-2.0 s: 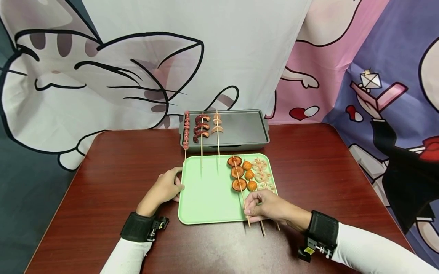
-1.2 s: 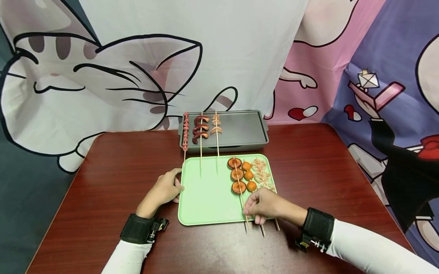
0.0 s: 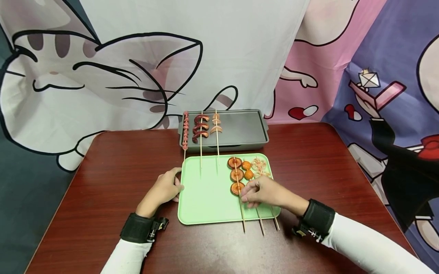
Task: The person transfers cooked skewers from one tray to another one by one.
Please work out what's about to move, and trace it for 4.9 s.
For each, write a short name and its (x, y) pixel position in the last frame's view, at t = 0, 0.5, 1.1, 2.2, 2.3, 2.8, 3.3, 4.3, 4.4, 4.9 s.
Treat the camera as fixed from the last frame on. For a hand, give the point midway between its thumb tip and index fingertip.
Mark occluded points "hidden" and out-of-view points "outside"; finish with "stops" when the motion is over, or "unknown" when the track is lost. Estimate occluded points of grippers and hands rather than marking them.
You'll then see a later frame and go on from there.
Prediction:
pale shrimp skewer: (217, 129) (217, 129) (217, 129) (217, 129) (217, 129) (219, 127) (218, 134) (222, 153) (221, 155) (222, 164)
right hand: (237, 199) (228, 170) (223, 163) (213, 156) (212, 156) (214, 157) (215, 167) (221, 192) (221, 194) (223, 204)

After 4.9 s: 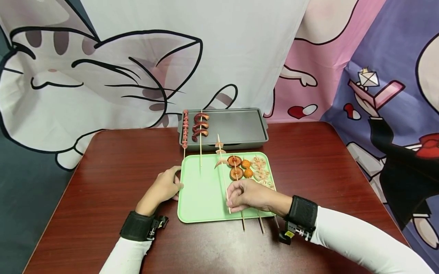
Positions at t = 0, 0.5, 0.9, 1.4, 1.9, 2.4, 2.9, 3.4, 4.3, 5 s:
pale shrimp skewer: (222, 163) (222, 172) (223, 176) (223, 177) (222, 180) stops
right hand: (223, 203) (225, 212) (226, 217) (223, 214) (222, 217) (223, 218) (224, 219) (224, 219) (243, 171) (268, 165)

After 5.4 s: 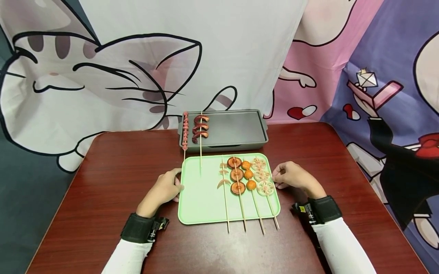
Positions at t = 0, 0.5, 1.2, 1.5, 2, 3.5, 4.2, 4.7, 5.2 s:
octopus tentacle skewer: (201, 135) (201, 135) (201, 135) (201, 135) (201, 135) (201, 134) (202, 135) (205, 133) (204, 144)
left hand: (178, 177) (178, 178) (178, 178) (178, 178) (166, 162) (196, 153) (198, 157) (199, 160) (195, 172)

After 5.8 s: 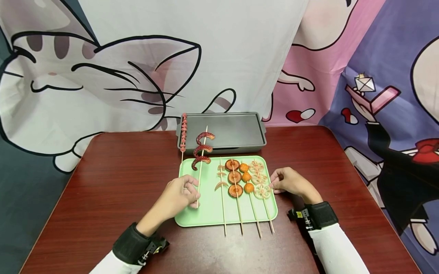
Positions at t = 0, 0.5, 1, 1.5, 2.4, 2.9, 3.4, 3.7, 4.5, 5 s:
octopus tentacle skewer: (202, 159) (205, 176) (203, 186) (203, 187) stops
left hand: (194, 190) (196, 209) (196, 219) (198, 218) (202, 218) (192, 199) (178, 172) (176, 163) (177, 158) (177, 159)

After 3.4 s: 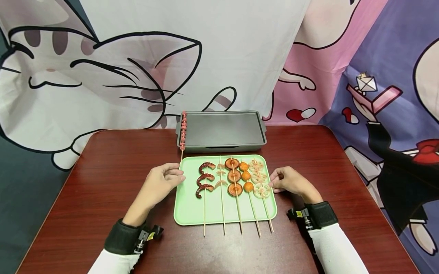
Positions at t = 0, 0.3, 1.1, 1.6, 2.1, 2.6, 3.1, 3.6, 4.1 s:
red meat skewer: (183, 135) (183, 135) (183, 135) (183, 135) (184, 141) (184, 154) (183, 168) (183, 183) (184, 192)
left hand: (177, 170) (176, 162) (176, 157) (177, 158) (178, 168) (179, 186) (178, 203) (177, 219) (177, 227)

